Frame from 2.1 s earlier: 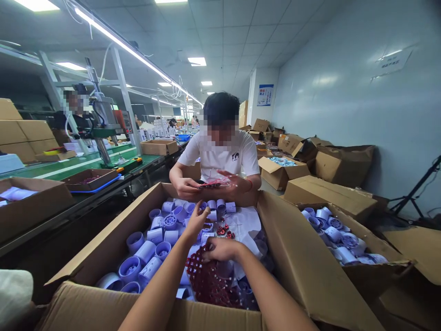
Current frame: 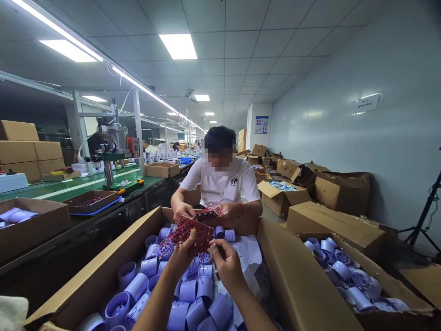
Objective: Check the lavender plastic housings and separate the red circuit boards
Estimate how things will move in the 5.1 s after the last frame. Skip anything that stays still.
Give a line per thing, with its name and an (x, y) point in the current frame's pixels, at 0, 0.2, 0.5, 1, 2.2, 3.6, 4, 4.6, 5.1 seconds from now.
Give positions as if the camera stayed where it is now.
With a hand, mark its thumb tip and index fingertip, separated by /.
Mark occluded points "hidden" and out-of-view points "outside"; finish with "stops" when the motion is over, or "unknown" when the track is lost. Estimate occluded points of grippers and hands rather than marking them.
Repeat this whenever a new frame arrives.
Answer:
red circuit board panels: (194, 235) (198, 239) (200, 249) (208, 268) (213, 267) (212, 261) (216, 262) (209, 256) (211, 255)
right hand: (209, 246)/(207, 247) (198, 264)/(192, 265) (211, 247)/(207, 247) (217, 241)/(216, 245) (221, 242)/(220, 247) (219, 245)/(218, 249) (225, 248)/(224, 252) (218, 244)/(217, 249) (222, 245)/(221, 249)

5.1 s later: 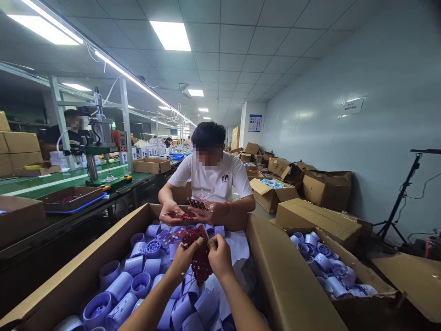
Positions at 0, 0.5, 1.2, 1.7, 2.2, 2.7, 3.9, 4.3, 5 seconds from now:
red circuit board panels: (198, 252) (196, 253) (197, 250) (195, 251) (195, 250) (195, 248) (205, 261) (198, 252) (199, 251)
thin circuit board edge strip: hidden hidden hidden hidden (203, 234) (212, 225) hidden hidden hidden
left hand: (204, 239)/(202, 240) (202, 237)/(200, 238) (201, 237)/(200, 240) (198, 236)/(196, 238) (198, 236)/(198, 240) (192, 230)/(193, 235) (212, 247)/(213, 248) (203, 238)/(203, 241) (206, 238)/(205, 240)
right hand: (211, 241)/(209, 246) (209, 245)/(208, 249) (213, 246)/(207, 246) (206, 243)/(206, 247) (212, 246)/(209, 247) (210, 232)/(211, 239) (310, 290)/(311, 282) (197, 243)/(196, 244) (204, 245)/(201, 246)

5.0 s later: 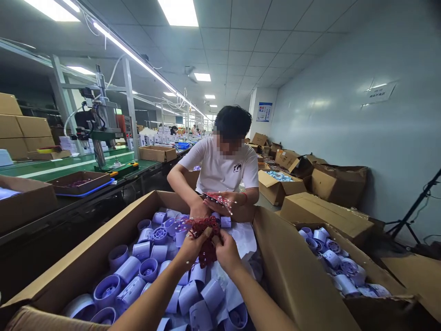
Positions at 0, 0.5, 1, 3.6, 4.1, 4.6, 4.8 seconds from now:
red circuit board panels: (205, 241) (202, 242) (205, 242) (208, 250) (213, 251) (215, 246) (216, 247)
right hand: (211, 236)/(207, 236) (200, 242)/(200, 239) (201, 242)/(201, 240) (203, 242)/(206, 233) (215, 227)/(212, 232) (228, 224)/(226, 223) (229, 225)/(229, 223)

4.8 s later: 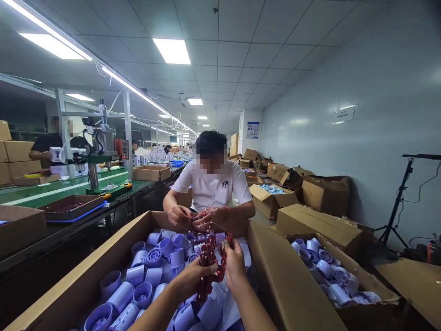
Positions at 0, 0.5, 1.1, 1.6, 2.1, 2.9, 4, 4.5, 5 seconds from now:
red circuit board panels: (212, 263) (211, 262) (213, 265) (208, 261) (208, 262) (206, 260) (206, 262) (205, 263) (198, 263)
left hand: (220, 267)/(218, 264) (220, 274)/(217, 263) (221, 273)/(218, 268) (218, 266)/(213, 262) (218, 268)/(216, 264) (217, 263)/(213, 257) (216, 263)/(212, 257) (210, 265)/(207, 258) (206, 262)/(200, 257)
right hand: (223, 240)/(224, 238) (225, 235)/(223, 234) (225, 237)/(223, 238) (231, 235)/(231, 234) (217, 240)/(214, 240) (216, 243)/(213, 239) (214, 245)/(214, 245) (224, 244)/(219, 242) (225, 245)/(225, 240)

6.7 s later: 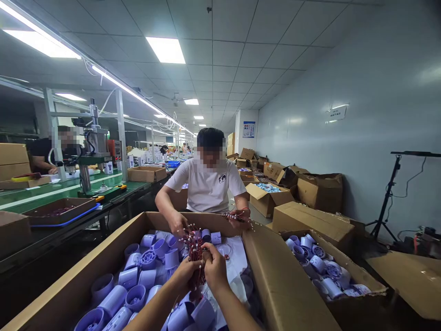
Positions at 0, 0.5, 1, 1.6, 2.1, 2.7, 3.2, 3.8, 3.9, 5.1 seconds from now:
red circuit board panels: (196, 260) (196, 259) (196, 260) (202, 267) (205, 267) (201, 270) (198, 274) stops
right hand: (204, 253)/(198, 249) (207, 251)/(199, 245) (208, 254)/(199, 246) (209, 241)/(206, 244) (214, 242)/(214, 243) (213, 245)/(208, 240) unknown

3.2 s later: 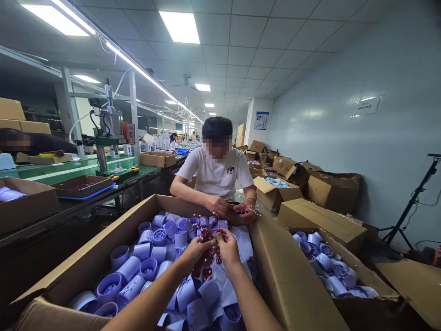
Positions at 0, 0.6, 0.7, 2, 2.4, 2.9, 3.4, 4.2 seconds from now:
left hand: (219, 241)/(215, 247) (218, 242)/(210, 251) (219, 243)/(213, 249) (220, 244)/(216, 247) (216, 247)/(213, 248) (214, 243)/(211, 249) (214, 246)/(209, 249) (221, 253)/(220, 260)

